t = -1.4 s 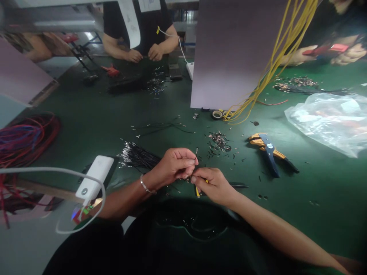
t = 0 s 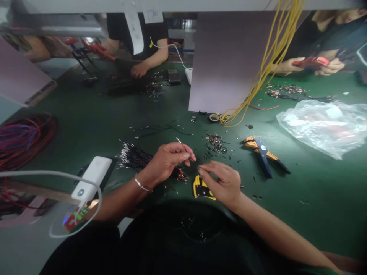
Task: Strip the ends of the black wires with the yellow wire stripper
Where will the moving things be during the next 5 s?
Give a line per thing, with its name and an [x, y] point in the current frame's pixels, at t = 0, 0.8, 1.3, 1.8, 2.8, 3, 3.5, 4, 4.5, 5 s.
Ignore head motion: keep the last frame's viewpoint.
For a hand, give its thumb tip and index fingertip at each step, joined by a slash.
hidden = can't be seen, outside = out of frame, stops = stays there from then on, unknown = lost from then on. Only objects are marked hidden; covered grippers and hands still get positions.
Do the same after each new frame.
short black wire with metal tip: [189, 152] [187, 162] [187, 161] [190, 168] [191, 168] [192, 167] [190, 162] [189, 158] [187, 155] [193, 156]
left hand: [191, 155]/[192, 155] [195, 166]/[196, 165] [194, 166]/[194, 165] [197, 172]/[196, 172] [197, 170]/[196, 171] [197, 170]/[194, 170] [196, 166]/[193, 167] [194, 162]/[190, 164] [194, 158]/[191, 160] [197, 158]/[199, 163]
right hand: [202, 170]/[196, 171] [201, 169]/[199, 170] [201, 170]/[199, 170] [202, 170]/[200, 176] [199, 175]/[198, 179] [199, 173]/[198, 175] [199, 170]/[197, 171] [199, 171]/[197, 172] [198, 169]/[197, 170] [202, 171]/[200, 177]

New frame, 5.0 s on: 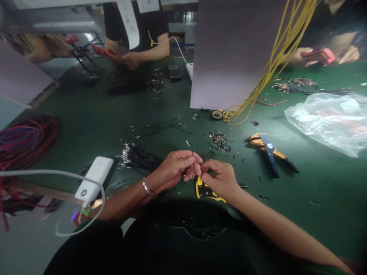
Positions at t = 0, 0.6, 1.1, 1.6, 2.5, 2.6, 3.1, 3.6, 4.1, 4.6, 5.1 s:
yellow and black wire stripper: [214, 194] [214, 194] [214, 194] [214, 194] [214, 194] [214, 194] [214, 194] [214, 194] [214, 194] [214, 194] [221, 180]
short black wire with metal tip: [195, 157] [195, 161] [192, 159] [195, 166] [190, 158] [191, 156] [189, 154] [186, 157] [183, 161] stops
left hand: [198, 159]/[201, 163] [197, 163]/[197, 168] [194, 161]/[195, 166] [198, 169]/[197, 174] [194, 157]/[193, 162] [192, 155]/[193, 160] [193, 157]/[194, 158] [194, 164]/[194, 164] [193, 164]/[193, 166] [192, 162]/[194, 164] [190, 158]/[192, 160]
right hand: [204, 172]/[202, 178] [203, 172]/[203, 182] [192, 179]/[197, 187] [193, 186]/[204, 197] [193, 177]/[197, 187] [194, 176]/[197, 185] [197, 173]/[198, 179] [201, 169]/[201, 175] [207, 176]/[205, 173] [226, 200]/[218, 185] [229, 204]/[216, 187]

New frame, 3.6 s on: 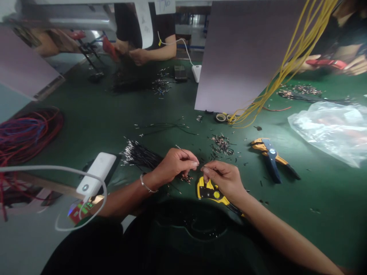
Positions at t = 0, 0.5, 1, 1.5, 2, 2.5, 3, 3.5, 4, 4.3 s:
yellow and black wire stripper: [216, 195] [216, 195] [216, 195] [225, 182] [226, 178] [225, 174] [217, 175] [219, 176] stops
short black wire with metal tip: [190, 157] [187, 161] [187, 162] [185, 160] [181, 155] [182, 155] [187, 159] stops
left hand: [198, 164]/[198, 164] [197, 165]/[197, 166] [196, 162]/[198, 165] [194, 158]/[196, 160] [194, 157]/[194, 159] [195, 156]/[195, 157] [197, 160]/[198, 160] [199, 160]/[197, 163] [199, 160]/[198, 164] [197, 160]/[199, 161]
right hand: [205, 169]/[204, 176] [210, 177]/[208, 175] [228, 202]/[219, 187] [231, 206]/[219, 189] [228, 198]/[215, 181] [228, 195]/[213, 173] [222, 197]/[205, 175] [218, 190]/[209, 179] [216, 189]/[208, 177] [216, 186]/[210, 180]

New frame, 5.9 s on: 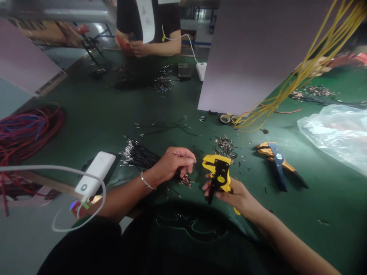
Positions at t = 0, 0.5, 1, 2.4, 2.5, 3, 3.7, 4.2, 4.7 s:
right hand: [215, 192]/[208, 179] [214, 193]/[206, 179] [214, 192]/[207, 181] [210, 192]/[210, 188] [209, 192]/[210, 189] [210, 194]/[211, 190] [216, 188]/[215, 188] stops

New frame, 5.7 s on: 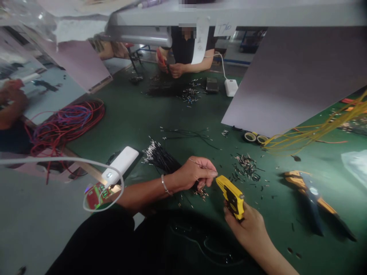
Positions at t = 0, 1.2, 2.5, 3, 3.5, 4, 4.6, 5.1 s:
yellow and black wire stripper: [233, 205] [238, 200] [254, 192] [242, 196] [240, 198] [239, 198] [240, 200] [238, 198]
left hand: [219, 175]/[216, 175] [217, 178]/[215, 184] [218, 171]/[217, 174] [218, 173]/[218, 175] [220, 177]/[217, 180] stops
right hand: [229, 206]/[229, 213] [232, 203]/[230, 204] [235, 197]/[235, 194] [231, 209]/[228, 202] [231, 214]/[224, 206] [228, 214]/[225, 209] [226, 211]/[226, 209] [224, 209]/[225, 207]

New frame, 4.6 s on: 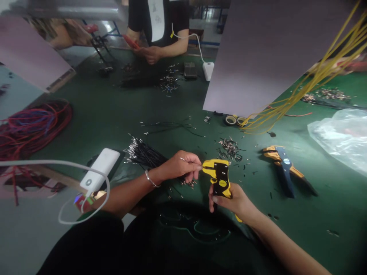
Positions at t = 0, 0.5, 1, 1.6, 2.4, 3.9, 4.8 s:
yellow and black wire stripper: [222, 183] [220, 181] [222, 179] [222, 180] [238, 177] [226, 180] [229, 184]
short black wire with metal tip: [193, 163] [192, 162] [190, 155] [188, 155] [197, 170] [199, 173] [196, 170]
left hand: [202, 169]/[200, 173] [201, 166]/[200, 170] [200, 161]/[198, 162] [199, 160]/[196, 161] [203, 177]/[203, 178] [208, 181]/[205, 180] [207, 179]/[203, 178]
right hand: [210, 197]/[211, 195] [208, 195]/[210, 193] [209, 192]/[210, 190] [213, 194]/[209, 187] [218, 186]/[220, 174] [212, 185]/[210, 182] [215, 188]/[213, 185]

